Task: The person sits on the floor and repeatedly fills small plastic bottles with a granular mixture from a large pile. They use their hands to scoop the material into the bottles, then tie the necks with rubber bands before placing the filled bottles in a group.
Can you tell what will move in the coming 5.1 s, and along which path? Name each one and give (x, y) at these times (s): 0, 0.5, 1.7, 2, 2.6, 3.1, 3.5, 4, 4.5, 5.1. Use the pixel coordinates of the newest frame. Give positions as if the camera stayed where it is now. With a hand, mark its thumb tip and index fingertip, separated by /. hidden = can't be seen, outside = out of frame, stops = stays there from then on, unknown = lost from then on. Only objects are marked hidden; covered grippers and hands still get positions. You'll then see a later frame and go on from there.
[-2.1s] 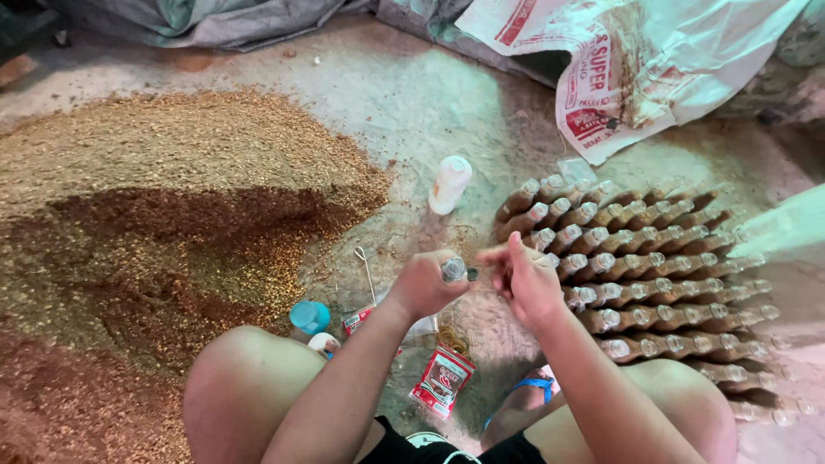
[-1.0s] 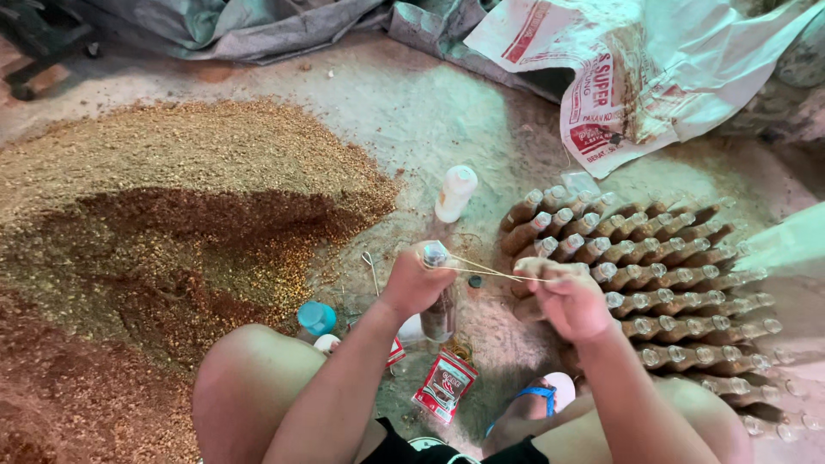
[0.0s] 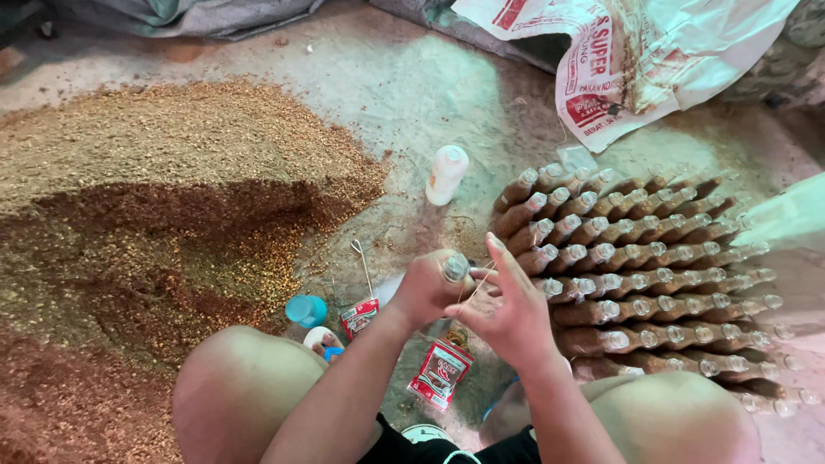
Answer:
glass bottle of brown grain mix: (451, 284) (463, 290) (454, 297) (460, 285) (473, 290) (483, 292) (563, 273) (705, 169) (634, 173) (624, 177)
yellow rubber band: (474, 284) (471, 286) (482, 280) (490, 275) hidden hidden hidden hidden hidden hidden
left hand: (475, 284)/(460, 280) (474, 295)/(464, 291) (475, 282)/(461, 281) (487, 278)/(470, 281) (478, 295)/(471, 242) (495, 312)/(488, 240) (572, 292)/(588, 206) (704, 174)/(707, 159) (623, 169)/(637, 157) (622, 176)/(623, 167)
right hand: (443, 314)/(490, 236) (461, 298)/(469, 275) (553, 296)/(546, 314) (504, 289)/(506, 271) (470, 297)/(477, 274) (476, 305)/(477, 291) (547, 286)/(560, 255) (707, 155)/(722, 153) (639, 165)/(643, 153) (645, 186)/(645, 184)

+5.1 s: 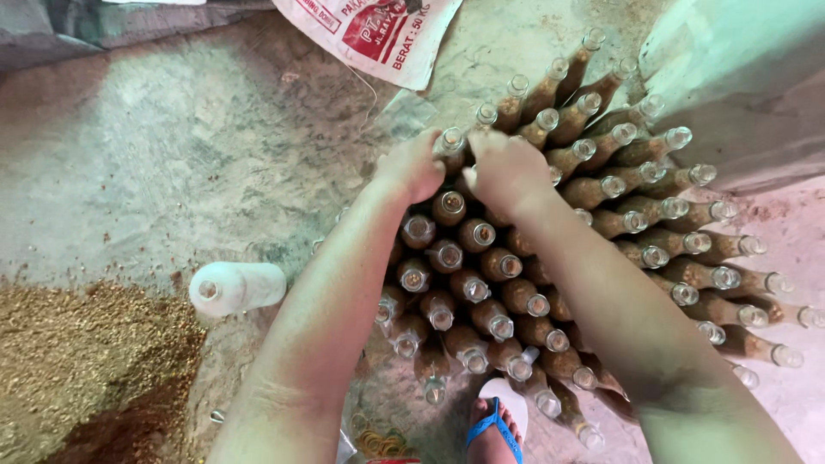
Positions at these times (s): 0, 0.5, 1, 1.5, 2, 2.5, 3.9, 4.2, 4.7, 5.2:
glass bottle of brown grain mix: (449, 151) (407, 203) hidden hidden hidden hidden hidden hidden hidden hidden
glass bottle of brown grain mix: (477, 157) (479, 177) outside outside outside outside outside outside outside outside
left hand: (442, 159)/(441, 132) (422, 203)/(415, 164) outside outside outside outside outside outside outside outside
right hand: (474, 164)/(477, 152) (491, 160)/(514, 140) outside outside (215, 434)/(217, 424) outside outside outside outside outside

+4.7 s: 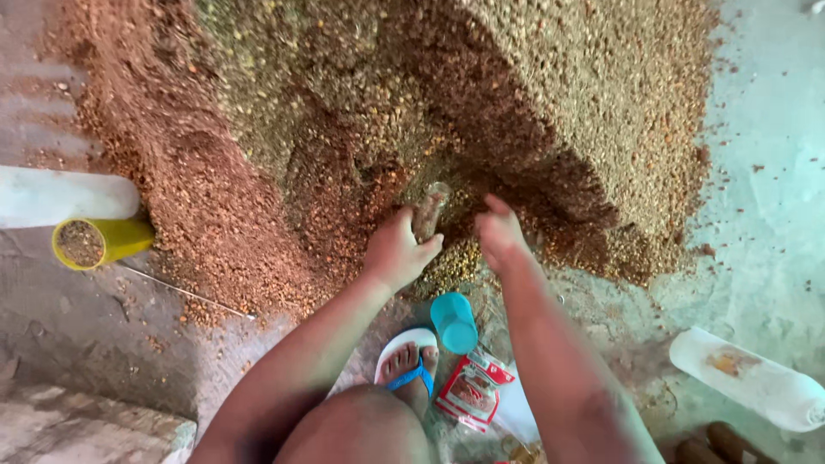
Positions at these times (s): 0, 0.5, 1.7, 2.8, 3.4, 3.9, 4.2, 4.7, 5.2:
glass bottle of brown grain mix: (425, 219) (431, 227) (571, 286) outside outside outside outside outside (633, 401)
left hand: (442, 238)/(420, 228) (445, 245)/(426, 229) (510, 246)/(488, 142) (614, 445)/(611, 435) outside outside outside outside (589, 409)/(589, 385)
right hand: (481, 219)/(479, 204) (470, 203)/(461, 181) (597, 297)/(627, 276) outside outside outside outside outside (649, 412)/(659, 409)

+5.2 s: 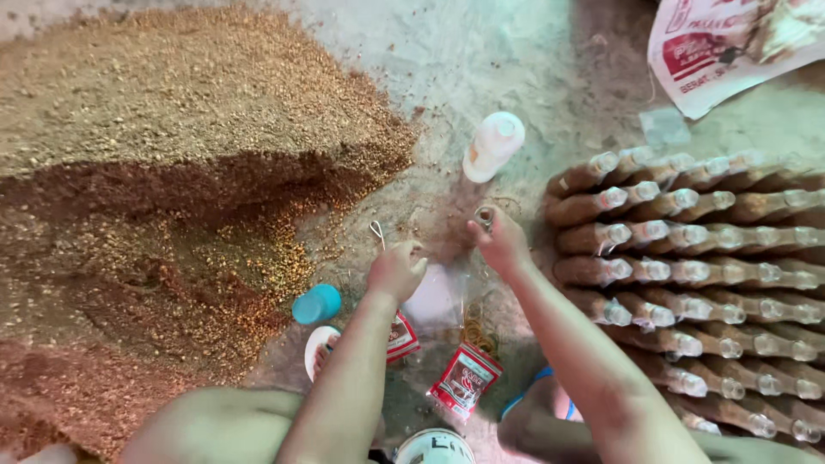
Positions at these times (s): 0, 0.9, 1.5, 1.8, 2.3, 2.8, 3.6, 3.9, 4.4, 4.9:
glass bottle of brown grain mix: (472, 227) (490, 237) (490, 237) (490, 237) (488, 243) (482, 245) (473, 240) (457, 253) (470, 250) (474, 292)
yellow rubber band: hidden hidden hidden hidden hidden hidden hidden (469, 316) (519, 245) (474, 325)
small clear plastic sheet: (436, 291) (448, 291) (484, 239) (503, 230) (489, 231) (485, 232) (479, 223) (464, 241) (475, 252) (474, 327)
left hand: (426, 260)/(422, 248) (438, 297)/(436, 273) (453, 251)/(454, 233) (504, 223)/(503, 223) (506, 236)/(503, 228) (503, 237)/(499, 233) (493, 227)/(485, 230) (479, 245)/(469, 247) (494, 257)/(484, 253) (495, 320)/(481, 308)
right hand: (471, 223)/(480, 214) (463, 304)/(468, 302) (517, 237)/(510, 240) (509, 219)/(502, 222) (504, 231)/(499, 232) (495, 234)/(491, 236) (463, 314)/(473, 317) (461, 315)/(464, 318) (530, 250)/(535, 242) (472, 345)/(456, 312)

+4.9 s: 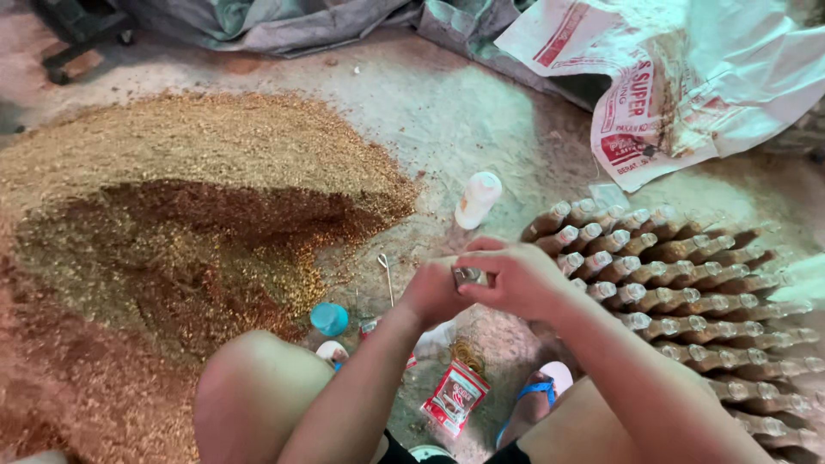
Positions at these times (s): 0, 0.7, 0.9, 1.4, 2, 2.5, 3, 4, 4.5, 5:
glass bottle of brown grain mix: (463, 280) (439, 289) (438, 282) (444, 284) (467, 284) (440, 291) (441, 289) (466, 275) (574, 260) (734, 230)
yellow rubber band: (464, 273) (485, 260) (490, 250) (472, 269) (470, 278) (479, 265) (473, 259) hidden hidden hidden
small clear plastic sheet: (464, 273) (427, 242) (422, 236) (440, 243) (469, 278) (445, 253) (442, 247) (468, 269) (587, 254) (769, 219)
left hand: (478, 282)/(469, 281) (458, 261)/(453, 262) (451, 255)/(444, 256) (470, 257)/(456, 266) (469, 294)/(460, 290) (467, 273)/(454, 272) (463, 263)/(453, 267) (478, 285)/(479, 232) (600, 284)/(614, 228) (764, 230)/(765, 227)
right hand: (463, 288)/(452, 264) (525, 269)/(545, 285) (560, 257)/(556, 277) (517, 262)/(528, 231) (455, 301)/(459, 266) (510, 270)/(519, 286) (500, 266)/(501, 249) (452, 286)/(453, 264) (572, 270)/(585, 243) (742, 226)/(756, 222)

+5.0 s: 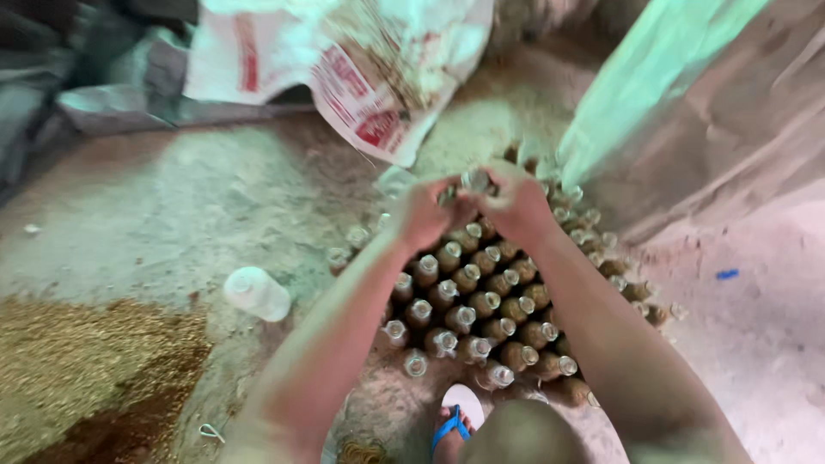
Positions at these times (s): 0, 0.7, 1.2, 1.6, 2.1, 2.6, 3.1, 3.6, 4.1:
glass bottle of brown grain mix: (467, 196) (452, 222) (454, 215) hidden hidden hidden hidden hidden hidden
glass bottle of brown grain mix: hidden hidden (469, 240) (470, 208) (202, 447) outside outside outside outside
left hand: (473, 202)/(477, 190) (445, 219)/(452, 211) (452, 217)/(456, 201) (484, 235)/(473, 179) (227, 419)/(221, 385) outside outside outside outside
right hand: (463, 198)/(473, 184) (447, 224)/(447, 210) (469, 245)/(475, 237) (475, 210)/(481, 186) (172, 421)/(119, 424) outside outside outside outside

